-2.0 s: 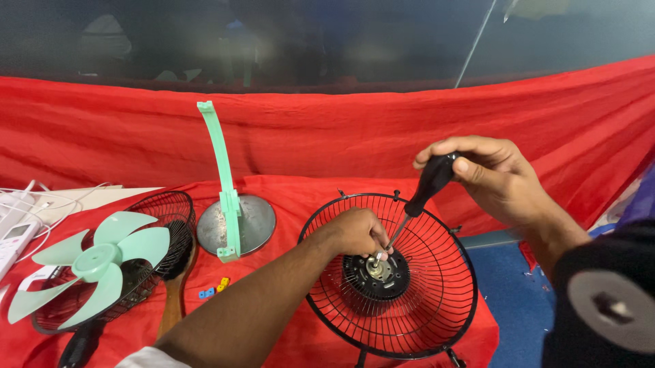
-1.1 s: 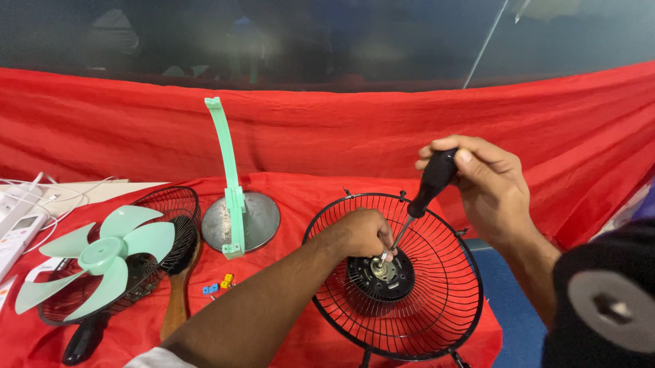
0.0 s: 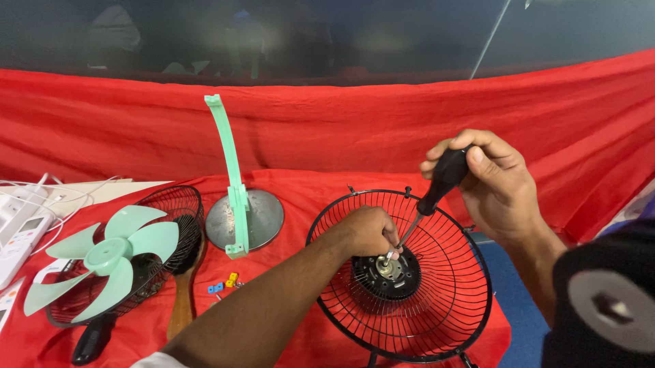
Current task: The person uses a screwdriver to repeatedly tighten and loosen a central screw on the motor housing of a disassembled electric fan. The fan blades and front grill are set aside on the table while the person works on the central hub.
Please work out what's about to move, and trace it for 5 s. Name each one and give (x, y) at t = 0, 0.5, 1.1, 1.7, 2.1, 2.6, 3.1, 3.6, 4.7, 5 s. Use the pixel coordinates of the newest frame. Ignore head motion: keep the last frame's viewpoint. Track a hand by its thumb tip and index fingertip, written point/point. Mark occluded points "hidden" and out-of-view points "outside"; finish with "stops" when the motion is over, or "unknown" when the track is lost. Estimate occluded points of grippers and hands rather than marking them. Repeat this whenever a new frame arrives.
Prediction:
left hand: (393, 258)/(395, 249) (392, 257)/(394, 246) (394, 257)/(394, 249) (395, 259)/(395, 249) (396, 261)/(396, 250) (392, 265)/(397, 237) (386, 258)/(397, 229) (384, 254)/(398, 230) (383, 274)/(373, 248) (381, 278)/(378, 245)
right hand: (474, 152)/(455, 146) (464, 173)/(466, 153) (469, 172)/(461, 153) (456, 168)/(457, 151) (455, 173)/(448, 160) (457, 154)/(446, 141) (444, 168)/(448, 139) (456, 169)/(458, 143) (446, 169)/(448, 139) (446, 169)/(449, 140)

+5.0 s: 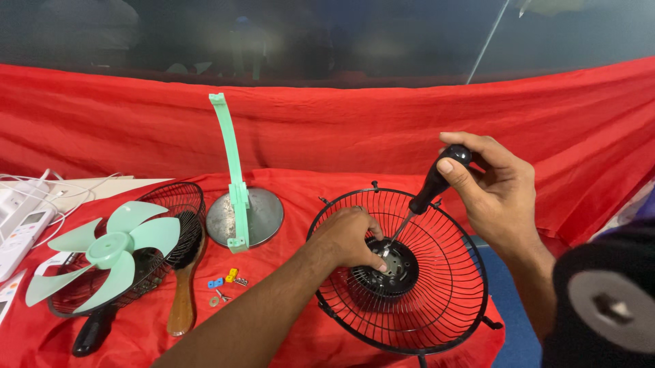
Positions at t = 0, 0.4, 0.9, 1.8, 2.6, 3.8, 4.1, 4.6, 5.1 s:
left hand: (378, 273)/(375, 242) (380, 269)/(372, 249) (368, 270)/(362, 237) (333, 212)/(332, 194) (377, 252)/(382, 238) (377, 253)/(380, 242) (371, 248)/(374, 235) (387, 260)/(383, 241) (384, 257)/(382, 243)

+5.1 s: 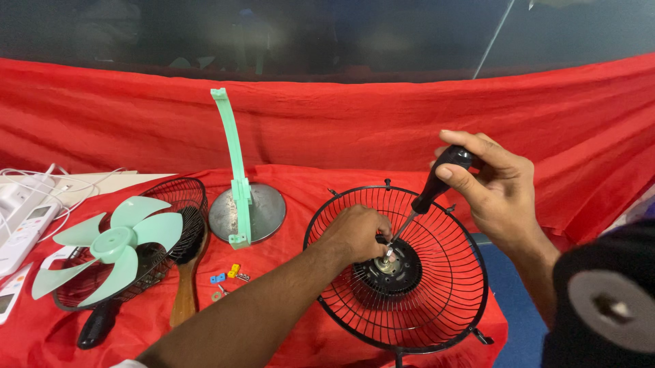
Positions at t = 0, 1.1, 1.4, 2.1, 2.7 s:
black-handled screwdriver: (428, 196) (425, 192) (429, 192) (433, 192) (452, 195)
right hand: (441, 171)/(443, 135) (458, 159)/(443, 139) (446, 144)/(448, 133) (470, 156)/(463, 136) (484, 160)/(488, 132)

